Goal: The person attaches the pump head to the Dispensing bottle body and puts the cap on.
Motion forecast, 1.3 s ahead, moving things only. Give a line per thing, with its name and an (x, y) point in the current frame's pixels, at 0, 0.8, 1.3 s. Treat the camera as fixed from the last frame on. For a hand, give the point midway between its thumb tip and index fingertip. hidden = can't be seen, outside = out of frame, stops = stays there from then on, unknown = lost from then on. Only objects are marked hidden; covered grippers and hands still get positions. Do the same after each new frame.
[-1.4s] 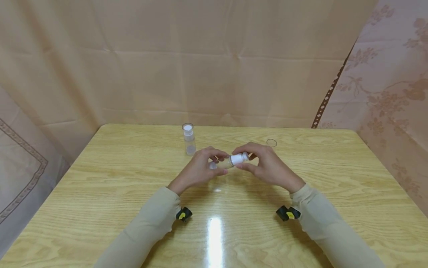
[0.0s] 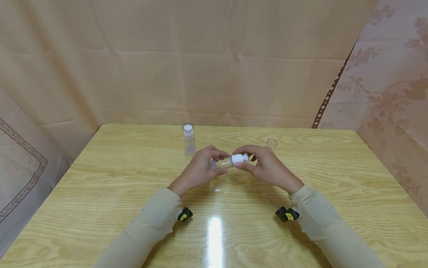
right hand: (235, 161) (261, 144) (267, 143)

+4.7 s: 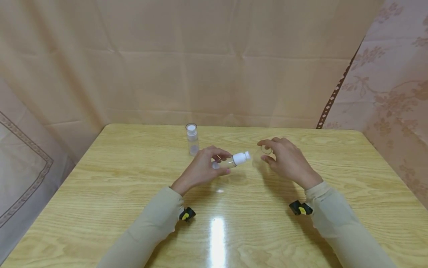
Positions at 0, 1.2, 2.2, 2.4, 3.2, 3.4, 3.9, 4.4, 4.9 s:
clear plastic cap: (266, 151) (262, 148) (257, 147) (256, 147) (255, 148) (254, 148) (252, 150) stops

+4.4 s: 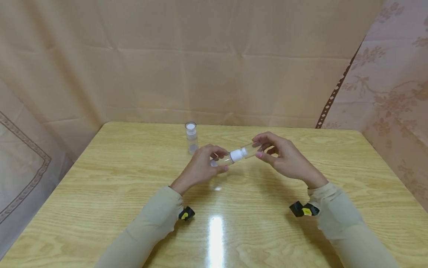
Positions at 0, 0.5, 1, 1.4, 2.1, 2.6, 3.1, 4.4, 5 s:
clear plastic cap: (250, 150) (250, 151) (249, 151) (248, 151) (247, 152) (244, 153) stops
right hand: (254, 148) (254, 148) (253, 149) (253, 149) (251, 150) (249, 152) (247, 154) stops

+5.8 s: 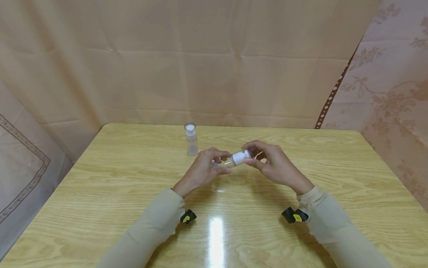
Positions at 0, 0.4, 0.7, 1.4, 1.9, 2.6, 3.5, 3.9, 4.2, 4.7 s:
clear dispensing bottle body: (223, 163) (223, 163) (224, 163) (223, 162) (223, 163) (223, 162) (223, 163) (224, 162) (221, 158) (223, 153)
white pump head: (241, 157) (241, 157) (241, 157) (241, 156) (241, 157) (240, 157) (241, 158) (241, 156) (238, 150) (230, 135)
clear plastic cap: (242, 157) (242, 157) (242, 156) (242, 156) (242, 157) (242, 156) (242, 157) (243, 155) (239, 149) (230, 134)
left hand: (232, 164) (232, 164) (233, 164) (233, 163) (233, 163) (233, 163) (233, 164) (233, 163) (231, 158) (227, 147)
right hand: (244, 155) (244, 155) (244, 155) (244, 155) (244, 155) (244, 155) (244, 157) (244, 155) (247, 148) (252, 144)

